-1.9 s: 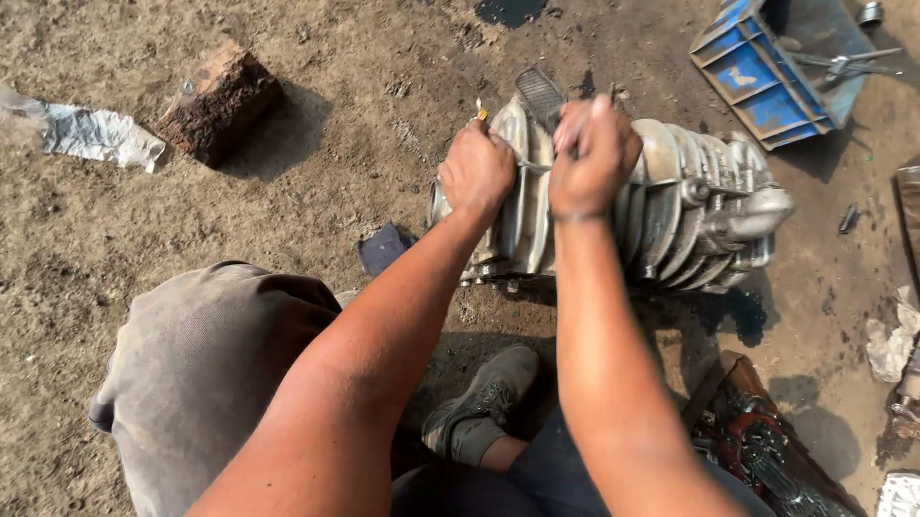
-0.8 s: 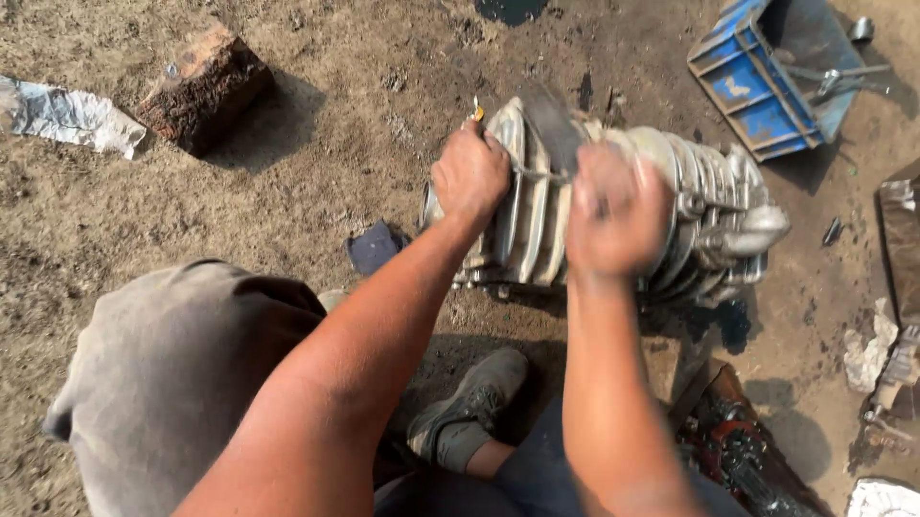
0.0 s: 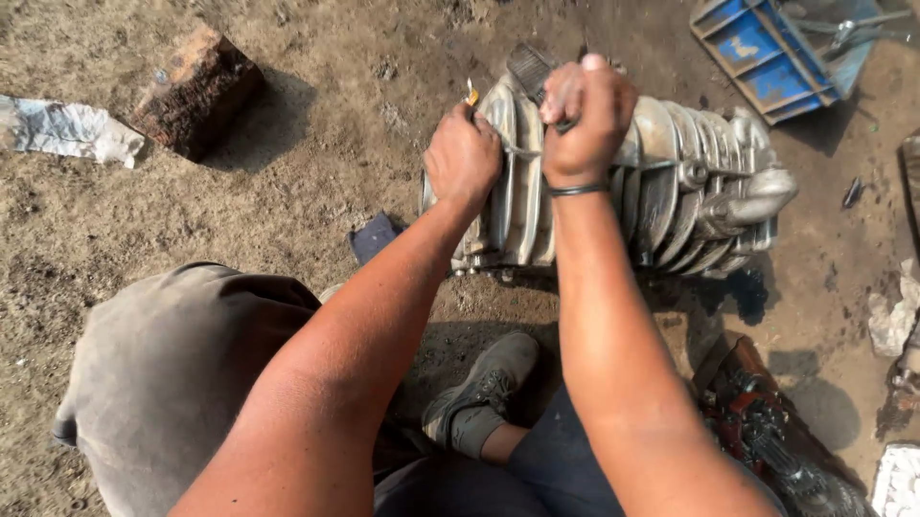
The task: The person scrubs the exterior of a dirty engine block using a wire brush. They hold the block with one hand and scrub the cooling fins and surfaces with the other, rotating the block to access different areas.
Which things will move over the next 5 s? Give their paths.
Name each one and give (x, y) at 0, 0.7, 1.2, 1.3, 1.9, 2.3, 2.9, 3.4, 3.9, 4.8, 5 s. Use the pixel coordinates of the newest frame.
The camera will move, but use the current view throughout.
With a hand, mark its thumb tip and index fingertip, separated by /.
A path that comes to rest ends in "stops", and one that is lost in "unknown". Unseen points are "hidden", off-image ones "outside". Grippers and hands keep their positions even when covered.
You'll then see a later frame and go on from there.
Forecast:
dark wire brush: (543, 86) (568, 144) (576, 104) (589, 113) (568, 100) (576, 108) (560, 152) (613, 172) (608, 162) (598, 147) (580, 117)
left hand: (479, 115)/(471, 116) (484, 114)/(467, 101) (482, 118)/(469, 110) (481, 115)/(467, 105) (479, 115)/(468, 115) (480, 114)/(471, 113) (492, 122)/(488, 119) (477, 114)/(471, 111) (505, 107)/(468, 119) (516, 90)/(470, 105) (515, 93)/(463, 97)
right hand: (630, 84)/(601, 133) (691, 115)/(635, 180) (717, 48)/(657, 118) (727, 23)/(666, 98) (678, 45)/(628, 108) (678, 78)/(629, 131) (474, 193)/(485, 212) (652, 218)/(616, 242) (680, 175)/(639, 215) (706, 176)/(644, 217) (636, 118)/(606, 154)

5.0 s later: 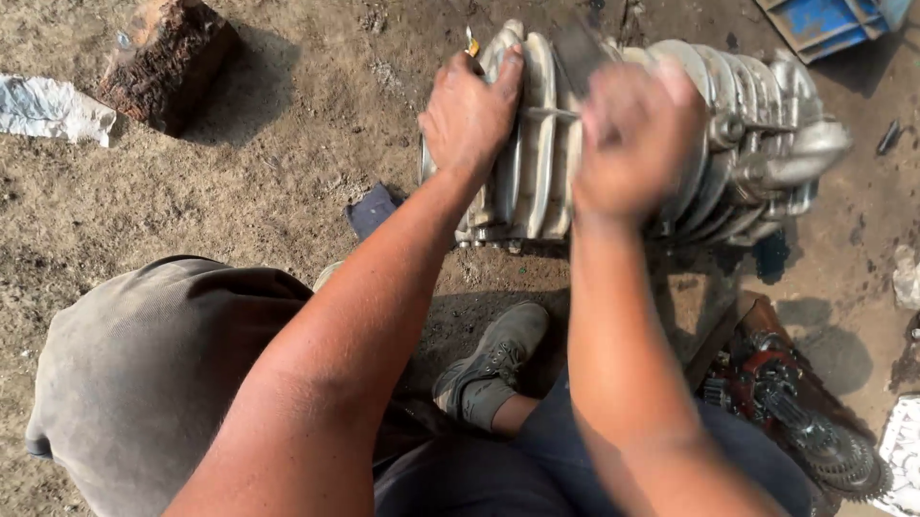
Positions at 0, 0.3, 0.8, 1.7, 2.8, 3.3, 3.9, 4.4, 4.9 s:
dark wire brush: (589, 79) (602, 146) (624, 149) (609, 134) (596, 65) (603, 65) (611, 65) (620, 49) (612, 86)
left hand: (517, 53)/(460, 60) (512, 57)/(463, 68) (511, 60)/(461, 69) (508, 58)/(454, 60) (510, 52)/(451, 57) (503, 63)/(451, 67) (493, 67)/(462, 77) (491, 67)/(472, 76) (493, 68)/(469, 78)
right hand: (655, 78)/(620, 121) (717, 171)/(638, 209) (692, 197)/(630, 231) (716, 155)/(642, 190) (705, 32)/(633, 95) (521, 141)/(539, 185) outside/(696, 68) outside/(711, 19) outside/(676, 67)

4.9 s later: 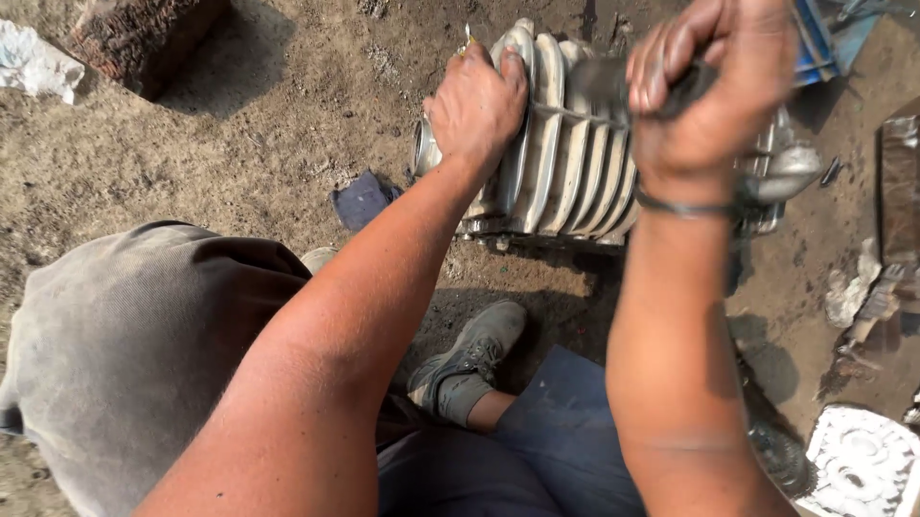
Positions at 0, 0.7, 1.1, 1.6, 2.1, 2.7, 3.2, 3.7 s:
dark wire brush: (630, 86) (654, 126) (642, 118) (639, 127) (623, 109) (613, 26) (616, 24) (622, 28)
right hand: (774, 1)/(692, 75) (850, 138)/(732, 169) (820, 123)/(716, 147) (793, 135)/(713, 168) (758, 127)/(670, 172) outside/(683, 21) outside/(698, 29) outside/(709, 20)

